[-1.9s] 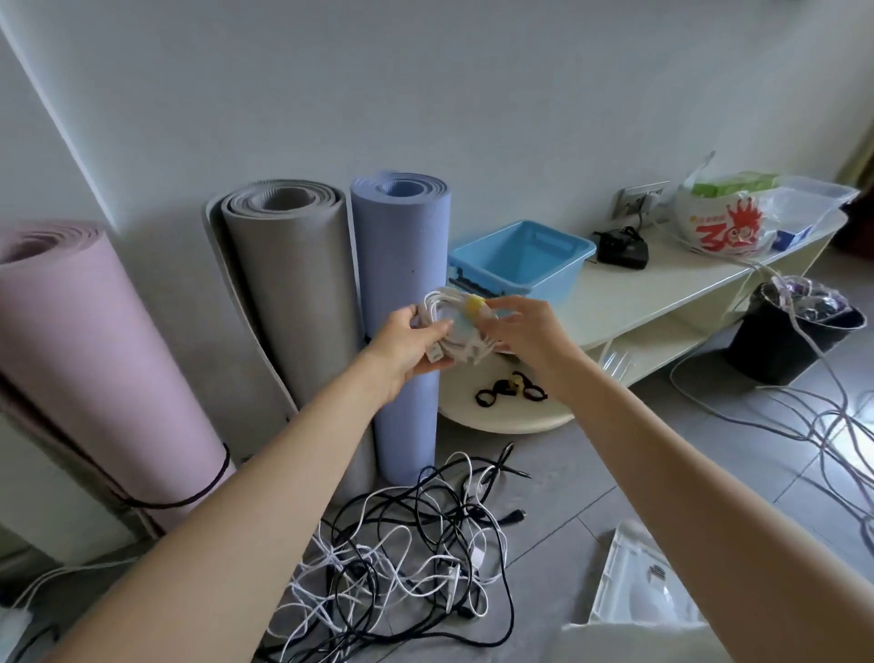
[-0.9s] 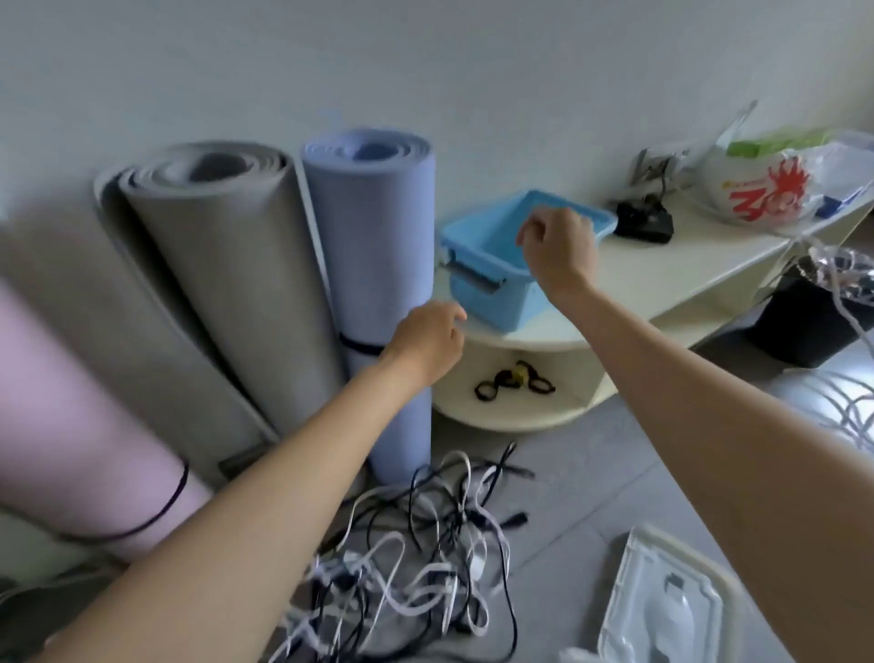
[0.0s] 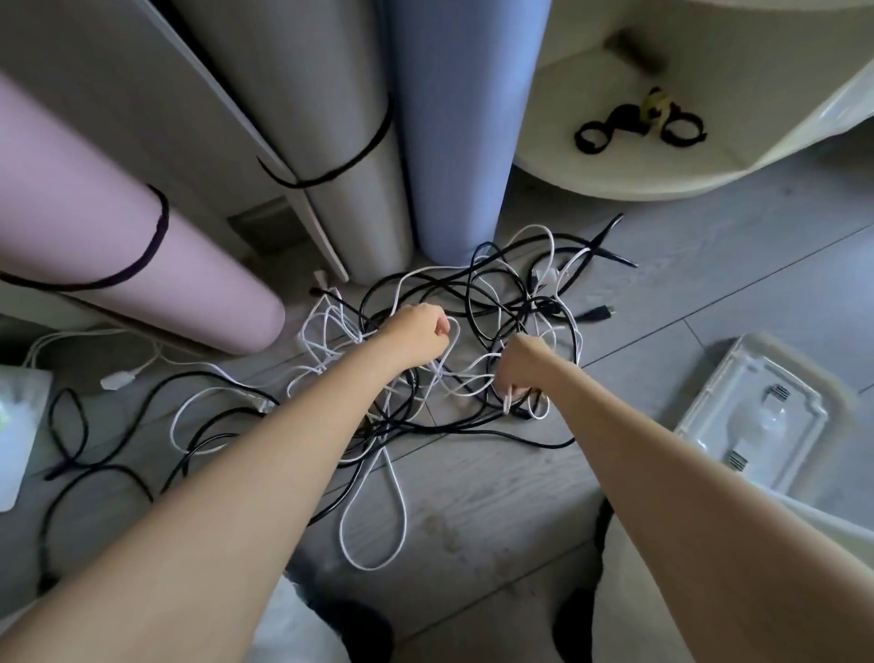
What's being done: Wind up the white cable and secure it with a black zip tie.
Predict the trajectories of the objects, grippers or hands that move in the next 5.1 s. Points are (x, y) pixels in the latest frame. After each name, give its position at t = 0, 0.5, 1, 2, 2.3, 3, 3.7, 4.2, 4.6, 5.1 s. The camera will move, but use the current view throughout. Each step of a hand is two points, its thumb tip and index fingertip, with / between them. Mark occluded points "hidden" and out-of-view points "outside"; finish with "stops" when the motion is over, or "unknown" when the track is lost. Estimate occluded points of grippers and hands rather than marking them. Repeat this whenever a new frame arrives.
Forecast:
white extension cable: (478, 376) (396, 230) hidden (270, 319) (207, 309) (738, 210) outside (337, 239) (391, 324) (339, 124)
left hand: (437, 332)/(445, 324) (460, 225)/(469, 254) unknown
right hand: (507, 384)/(508, 391) outside unknown

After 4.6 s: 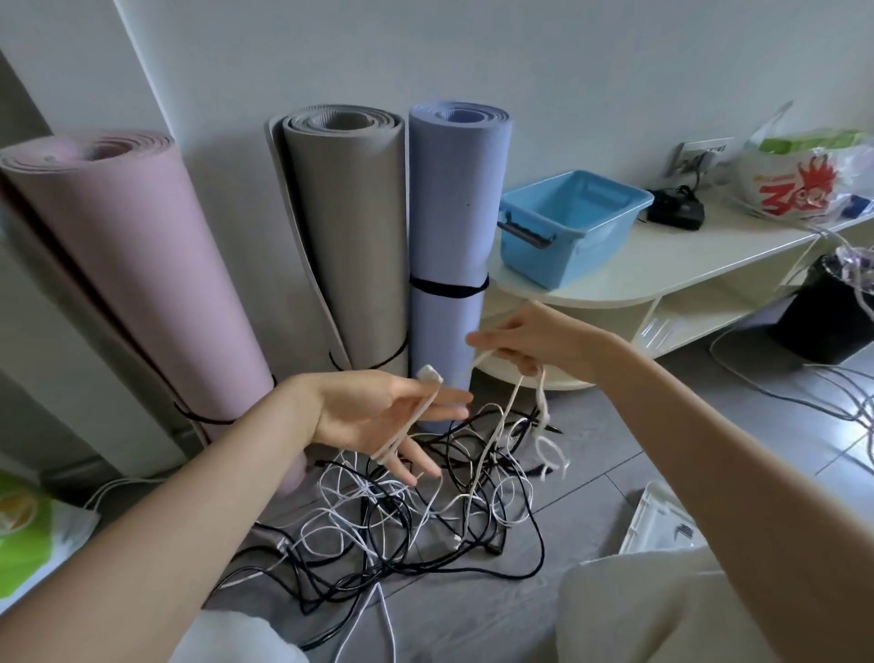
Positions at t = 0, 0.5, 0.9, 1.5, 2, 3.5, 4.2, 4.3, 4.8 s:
white extension cable: (434, 391) (420, 350) (434, 352) (433, 383) (364, 322) (402, 397) (366, 346) (356, 338) (426, 291)
left hand: (449, 382)/(480, 403) (355, 268)/(360, 274) (442, 250)/(485, 254) (425, 387)/(436, 418) (286, 298)/(293, 303) (435, 373)/(463, 400) (372, 327)/(384, 330) (353, 314)/(366, 316) (423, 225)/(477, 222)
right hand: (464, 342)/(513, 353) (422, 374)/(423, 382) (429, 383)/(470, 406) (492, 299)/(497, 320) (554, 274)/(555, 287) (466, 357)/(501, 354) (468, 268)/(466, 292) (460, 283)/(443, 301) (428, 397)/(477, 432)

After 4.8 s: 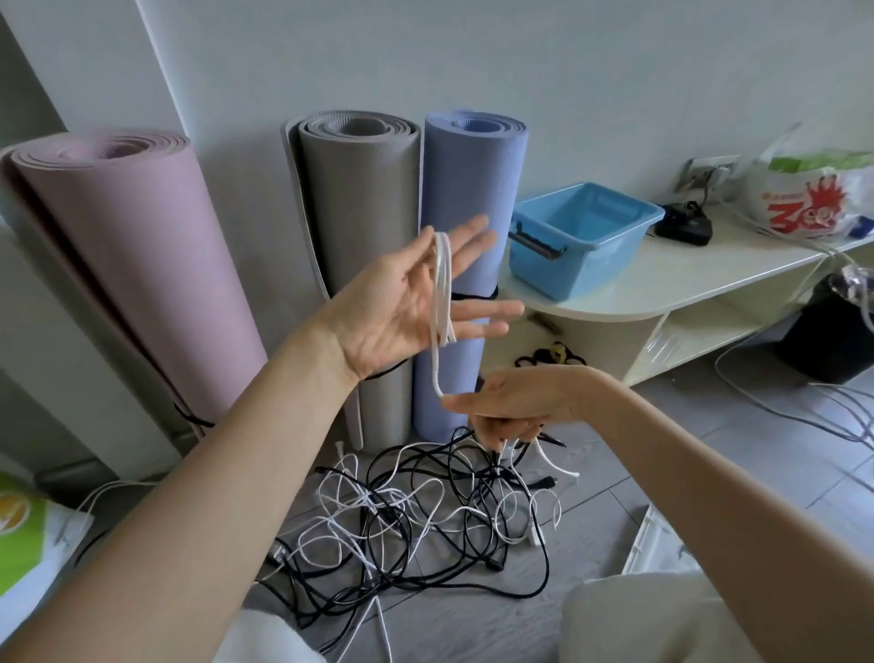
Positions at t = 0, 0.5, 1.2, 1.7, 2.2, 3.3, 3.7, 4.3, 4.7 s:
white extension cable: (441, 301) (360, 391) (412, 307) (389, 410) (384, 403) (411, 442) (369, 395) (431, 368) (435, 428)
left hand: (442, 234)/(495, 232) (375, 365)/(399, 378) (414, 241)/(466, 236) (417, 373)/(435, 387) (407, 370)/(424, 383) (463, 401)/(504, 440) (388, 357)/(406, 371) (467, 315)/(518, 354) (483, 398)/(510, 460)
right hand: (439, 409)/(489, 446) (484, 291)/(523, 314) (456, 422)/(521, 449) (489, 296)/(521, 334) (528, 276)/(547, 294) (460, 394)/(516, 381) (462, 333)/(488, 358) (444, 409)/(500, 417) (494, 378)/(495, 373)

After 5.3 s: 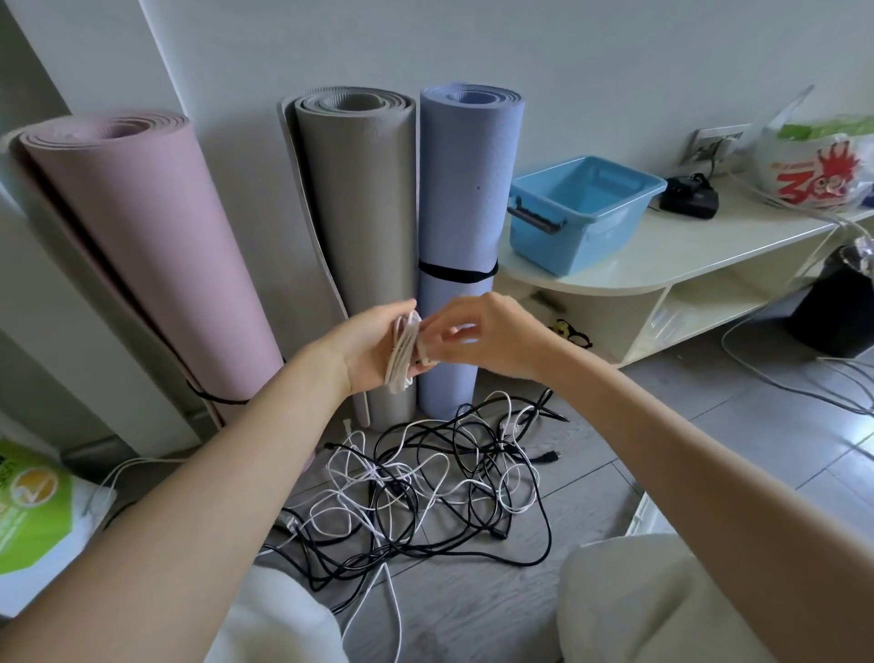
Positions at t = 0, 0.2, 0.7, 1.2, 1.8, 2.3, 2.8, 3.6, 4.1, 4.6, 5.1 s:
white extension cable: (403, 351) (409, 364) (471, 386) (481, 399) (483, 397) (509, 406) (501, 388) (441, 365) (509, 363) (522, 373) (517, 375)
black strap tie: (579, 340) (579, 340) (579, 340) (579, 340) (579, 340) (585, 343) (540, 344) (488, 367) (563, 348) (555, 350) (555, 350)
black strap tie: hidden hidden (564, 324) (564, 324) (564, 324) (564, 324) (564, 324) (564, 324) (564, 324) (566, 328) (590, 328)
left hand: (420, 306)/(439, 332) (430, 326)/(442, 340) (494, 366)/(487, 369) (501, 388)/(494, 384) (500, 380)/(494, 378) (526, 392)/(521, 390) (514, 365)/(508, 365) (466, 348)/(466, 352) (530, 354)/(524, 355) (536, 362)/(541, 367) (533, 366)/(537, 369)
right hand: (428, 348)/(422, 342) (443, 332)/(437, 344) (536, 382)/(534, 386) (525, 364)/(523, 351) (535, 367)/(534, 355) (580, 356)/(579, 343) (540, 331)/(542, 328) (487, 353)/(478, 353) (570, 346)/(566, 350) (572, 343)/(567, 342) (590, 328)/(581, 324)

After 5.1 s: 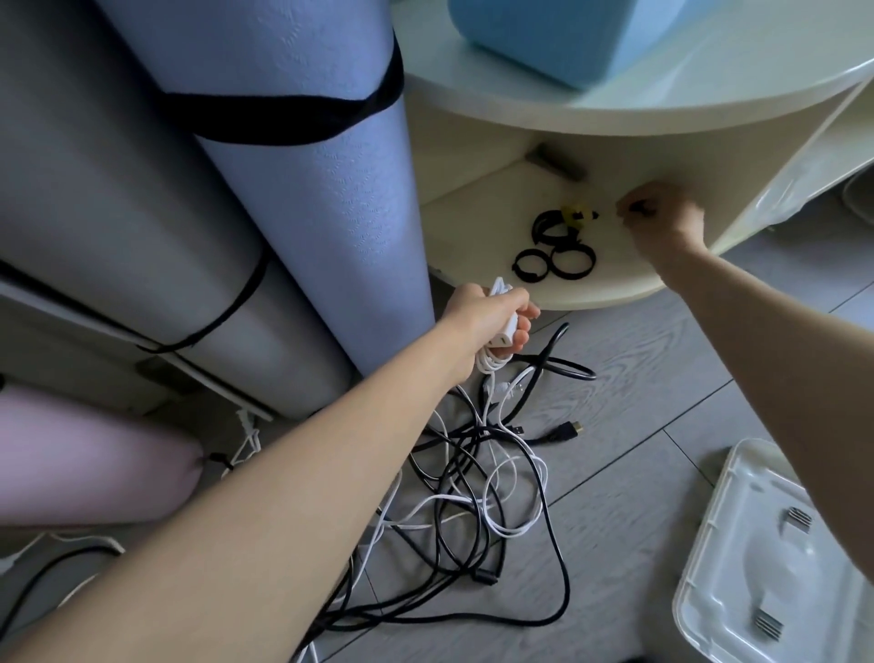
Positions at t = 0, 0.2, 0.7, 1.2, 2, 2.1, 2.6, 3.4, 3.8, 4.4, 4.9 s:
white extension cable: (497, 332) (490, 338) (48, 546) hidden hidden hidden hidden hidden hidden hidden hidden
black strap tie: (639, 209) (608, 267) (19, 481) hidden hidden hidden hidden hidden hidden hidden hidden
left hand: (527, 309)/(535, 316) (516, 305)/(526, 314) (101, 407)/outside unknown
right hand: (638, 209)/(619, 202) (578, 238)/(587, 211) (130, 399)/outside unknown

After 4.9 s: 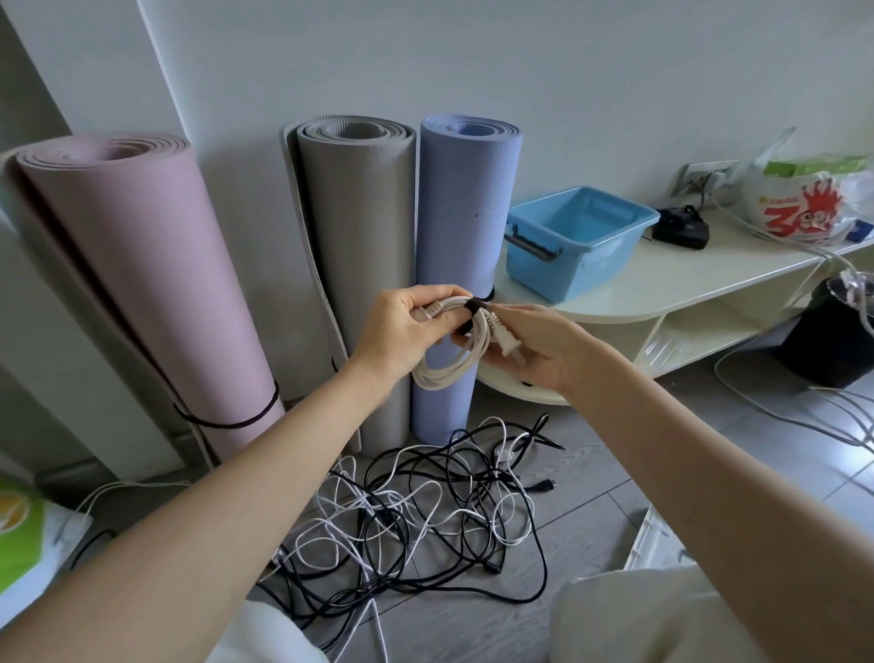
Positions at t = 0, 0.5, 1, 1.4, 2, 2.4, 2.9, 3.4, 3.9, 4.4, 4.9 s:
white extension cable: (452, 343) (449, 346) (448, 350) (453, 352) (485, 338) (567, 206) hidden hidden hidden hidden hidden
thin white cable: (362, 518) (362, 518) (362, 518) (362, 518) (362, 518) (362, 518) (362, 518) (362, 518) (416, 504) (423, 415) (475, 249)
black strap tie: (475, 306) (465, 311) (456, 323) (459, 318) (491, 303) (571, 185) hidden hidden hidden hidden hidden
left hand: (467, 313)/(473, 289) (454, 309)/(467, 308) (455, 317)/(455, 313) (456, 327)/(454, 323) (490, 308)/(485, 301) (486, 279)/(499, 267) (496, 328)/(510, 325) (436, 418)/(449, 424) (389, 500)/(402, 504) (424, 438)/(426, 446) (456, 187)/(470, 202)
right hand: (470, 308)/(456, 314) (468, 316)/(454, 314) (456, 336)/(449, 318) (450, 342)/(450, 327) (486, 291)/(490, 296) (571, 176)/(568, 169) (550, 211)/(550, 222) (513, 325)/(514, 349) (438, 532)/(437, 533) (418, 381)/(414, 377) (519, 21)/outside

